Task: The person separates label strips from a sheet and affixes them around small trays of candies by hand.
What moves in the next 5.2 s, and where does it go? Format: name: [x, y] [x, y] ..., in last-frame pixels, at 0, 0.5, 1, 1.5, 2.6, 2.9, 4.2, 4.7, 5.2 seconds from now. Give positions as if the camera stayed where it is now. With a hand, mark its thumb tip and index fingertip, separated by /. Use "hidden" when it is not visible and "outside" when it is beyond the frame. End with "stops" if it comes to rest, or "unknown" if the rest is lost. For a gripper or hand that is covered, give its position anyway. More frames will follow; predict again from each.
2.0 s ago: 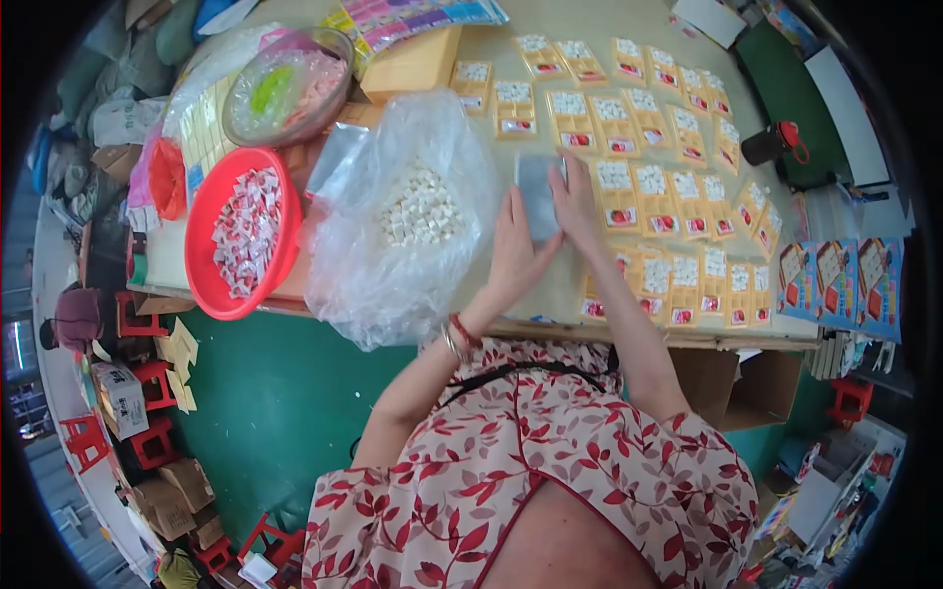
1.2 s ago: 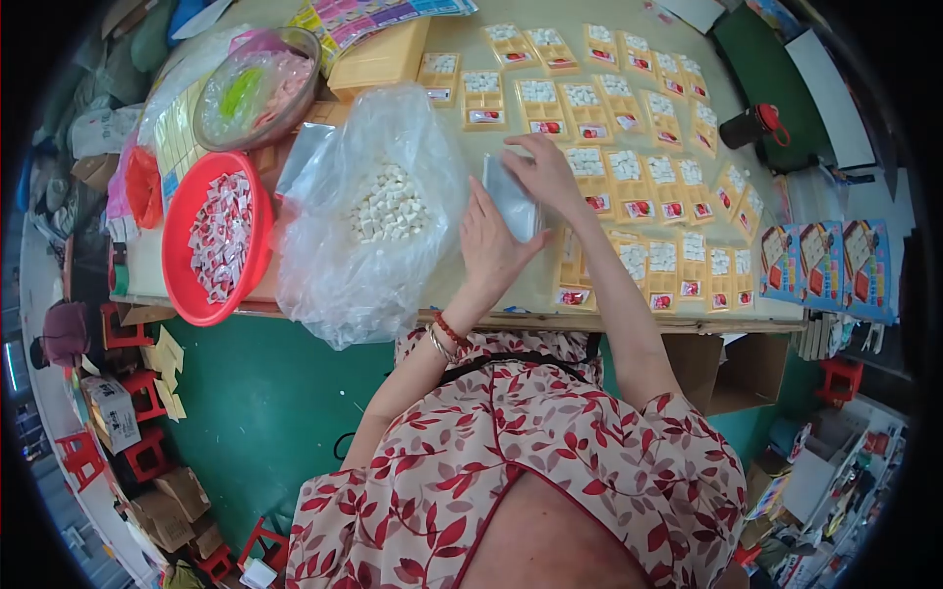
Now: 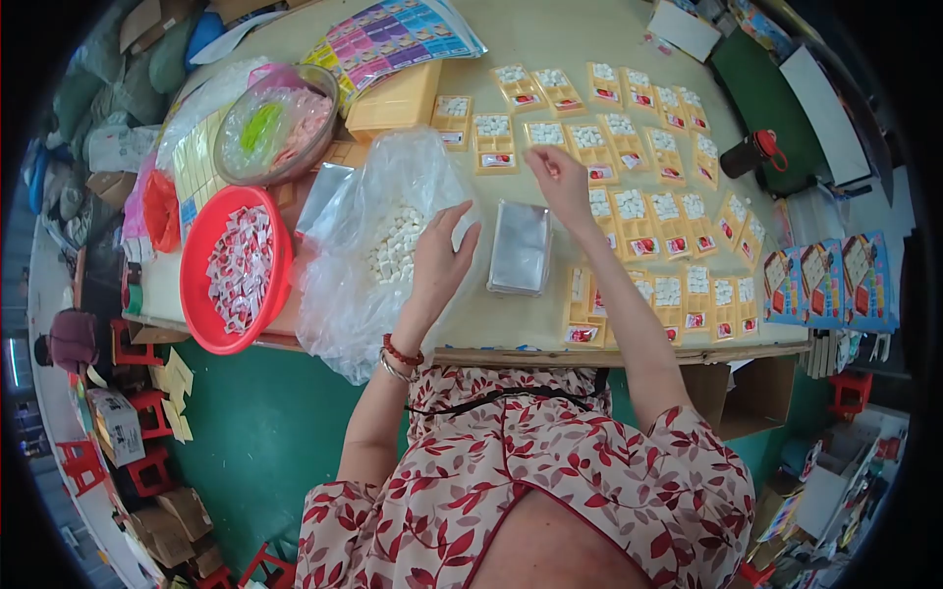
multicolored label sheet: [395, 41] [395, 41] [395, 41] [380, 37] [384, 34] [394, 23] [403, 204] [402, 190] [397, 188]
left hand: [485, 233]/[469, 202] [473, 253]/[476, 238] [462, 260]/[466, 247] [453, 270]/[459, 258] [435, 254]/[440, 239] [405, 218]/[409, 199] [333, 273]/[334, 255] [345, 264]/[341, 247] [360, 259]/[345, 240]
right hand: [527, 157]/[527, 153] [394, 62]/[386, 73] [383, 57]/[377, 72] [374, 48]/[377, 52] [420, 22]/[421, 15] [430, 7]/outside [501, 169]/[494, 159] [495, 156]/[489, 144] [500, 151]/[496, 140]

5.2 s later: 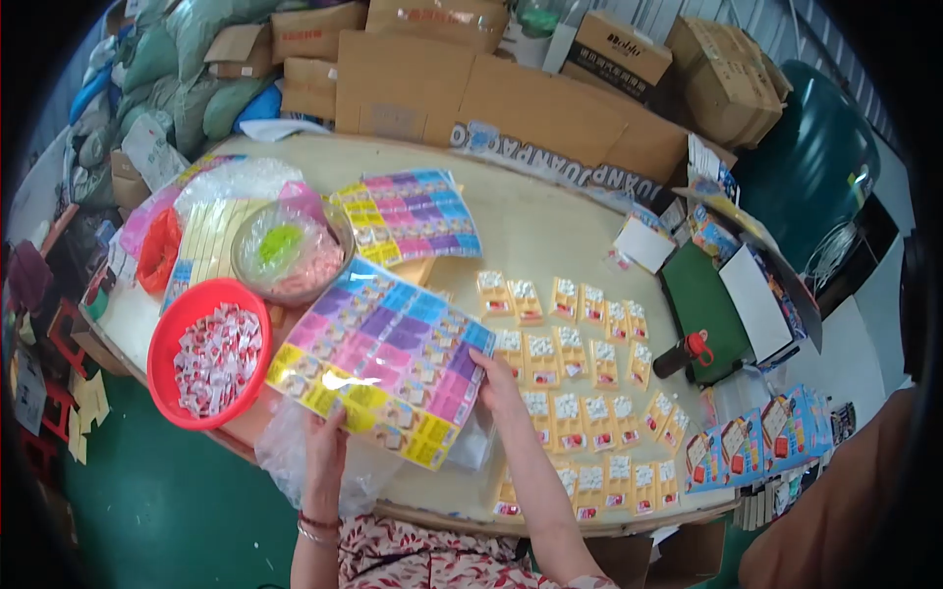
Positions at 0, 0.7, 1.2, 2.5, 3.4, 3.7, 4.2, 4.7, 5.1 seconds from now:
left hand: [342, 406]/[332, 385] [332, 414]/[331, 398] [336, 415]/[335, 401] [328, 417]/[339, 415] [350, 415]/[361, 414] [306, 400]/[321, 392] [322, 420]/[334, 426] [314, 409]/[308, 402] [296, 398]/[297, 403]
right hand: [472, 350]/[471, 340] [488, 369]/[499, 355] [485, 374]/[502, 350] [456, 441]/[468, 413] [489, 452]/[494, 427] [488, 447]/[493, 423] [487, 452]/[494, 429] [479, 449]/[486, 424] [474, 445]/[482, 419]

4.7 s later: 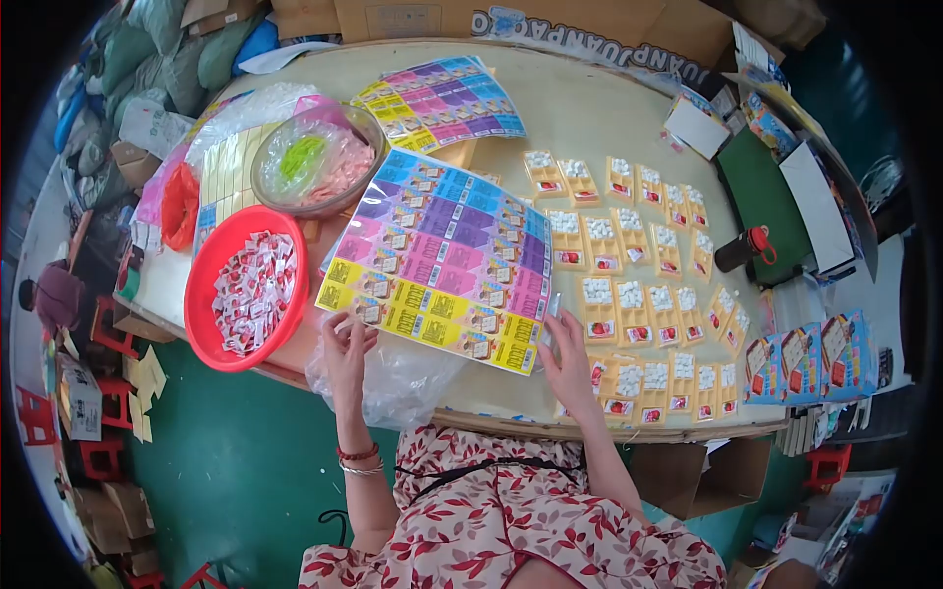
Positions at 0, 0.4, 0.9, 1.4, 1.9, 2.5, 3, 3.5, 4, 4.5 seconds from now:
left hand: [359, 320]/[352, 314] [337, 312]/[339, 316] unknown
right hand: [543, 345]/[549, 316] [537, 340]/[545, 310] [726, 351]/[732, 264] unknown

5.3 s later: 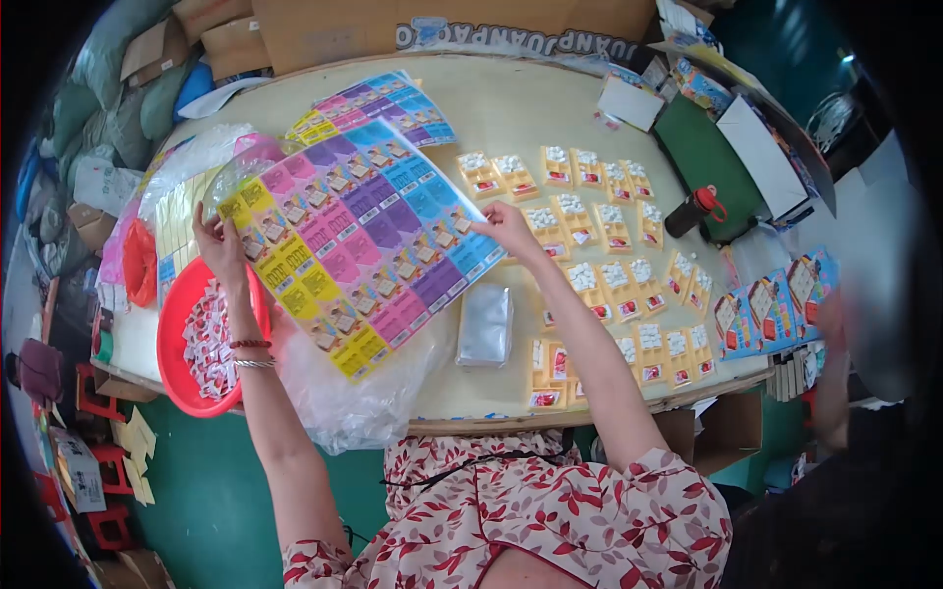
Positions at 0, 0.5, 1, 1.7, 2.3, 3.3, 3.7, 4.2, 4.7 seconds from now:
multicolored label sheet: [358, 236] [396, 244] [383, 251] [387, 251] [387, 251] [372, 228] [359, 231] [342, 230] [343, 230]
left hand: [227, 220]/[200, 205] [402, 250]/[398, 214] [461, 367]/[473, 323] [492, 374]/[497, 347] [479, 353]/[467, 344] [331, 301]/[336, 291] [341, 305]/[331, 295] [311, 294]/[299, 280] [374, 317]/[375, 310]
right hand: [474, 227]/[478, 220] [490, 254]/[503, 242] [510, 310]/[511, 287] [556, 325]/[561, 297] [536, 345]/[539, 319] [471, 327]/[491, 297] [477, 315]/[485, 284] [440, 304]/[411, 278] [408, 305]/[392, 287]

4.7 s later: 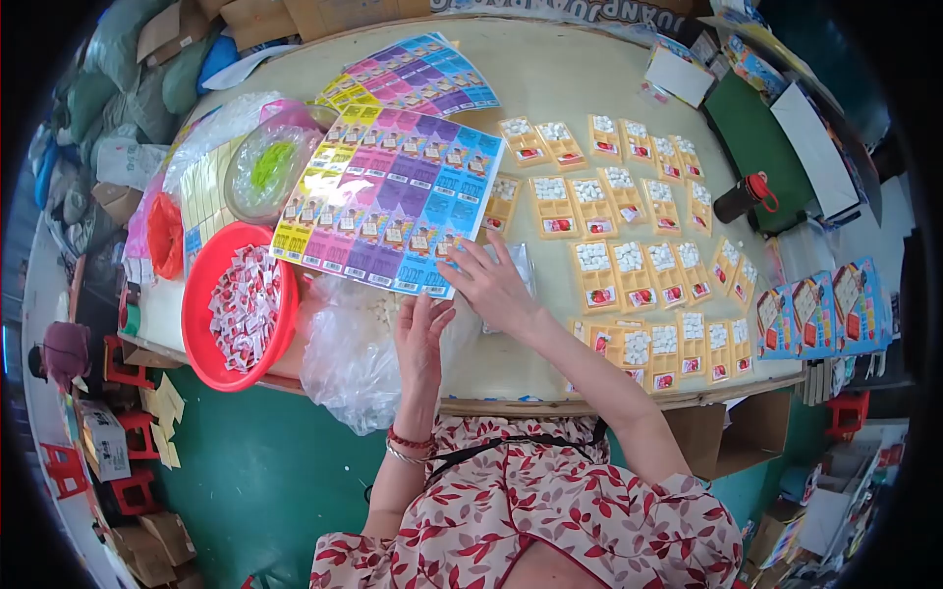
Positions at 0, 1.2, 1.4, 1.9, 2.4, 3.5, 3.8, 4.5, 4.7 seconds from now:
left hand: [425, 297]/[426, 288] [455, 344]/[443, 312] [415, 336]/[411, 314] [366, 336]/[357, 322] [387, 307]/[384, 297] [419, 313]/[425, 311] [413, 321]/[416, 319] [408, 312]/[409, 305] [408, 311]/[408, 307]
right hand: [461, 283]/[445, 264] [543, 325]/[565, 287] [523, 290]/[535, 243] [430, 323]/[429, 294] [462, 332]/[450, 299] [439, 290]/[415, 269] [437, 312]/[423, 295] [424, 311]/[411, 303] [420, 306]/[409, 299]

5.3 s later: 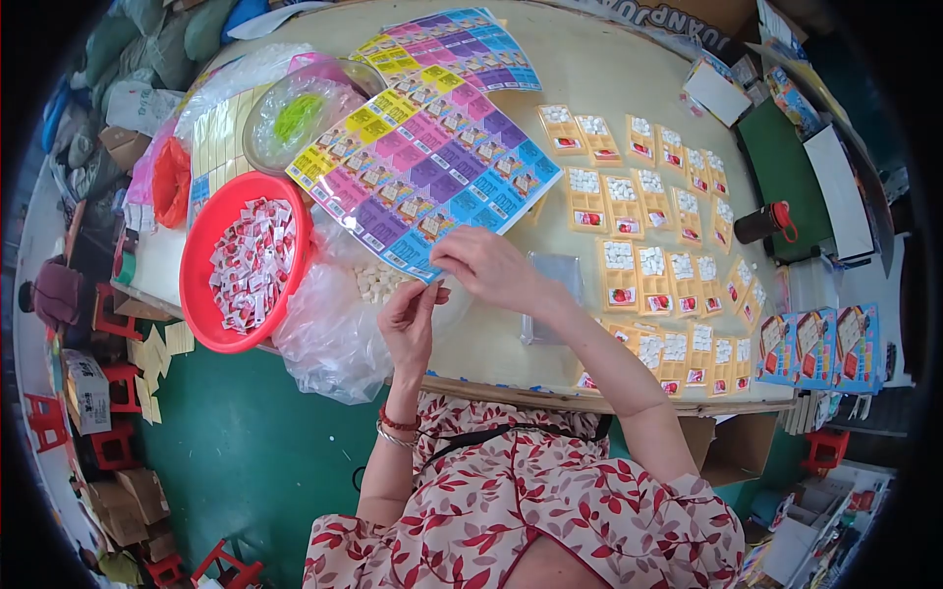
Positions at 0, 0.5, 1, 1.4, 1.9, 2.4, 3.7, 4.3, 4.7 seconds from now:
stack of clear plastic sleeves: [554, 290] [554, 290] [554, 290] [554, 290] [554, 290] [554, 290] [554, 290] [558, 301] [517, 305]
multicolored label sheet: [424, 171] [425, 170] [427, 170] [428, 161] [438, 158] [442, 165] stops
blue label strip: [439, 243] [443, 240] [440, 243] [439, 233] [625, 125] [616, 330] [561, 401] [526, 333] [510, 354]
left hand: [434, 290]/[433, 284] [432, 286]/[431, 280] [427, 287]/[428, 281] [418, 289]/[421, 285] [388, 277]/[393, 280] [518, 283]/[553, 293] [498, 367]/[483, 365] [485, 297]/[496, 306] [440, 309]/[456, 313]
right hand: [441, 268]/[441, 263] [442, 277]/[442, 273] [437, 278]/[434, 272] [458, 223]/[455, 222] [661, 131]/[656, 126] [616, 380]/[600, 383] [651, 376]/[670, 344] [583, 315]/[582, 297] [526, 339]/[531, 305]

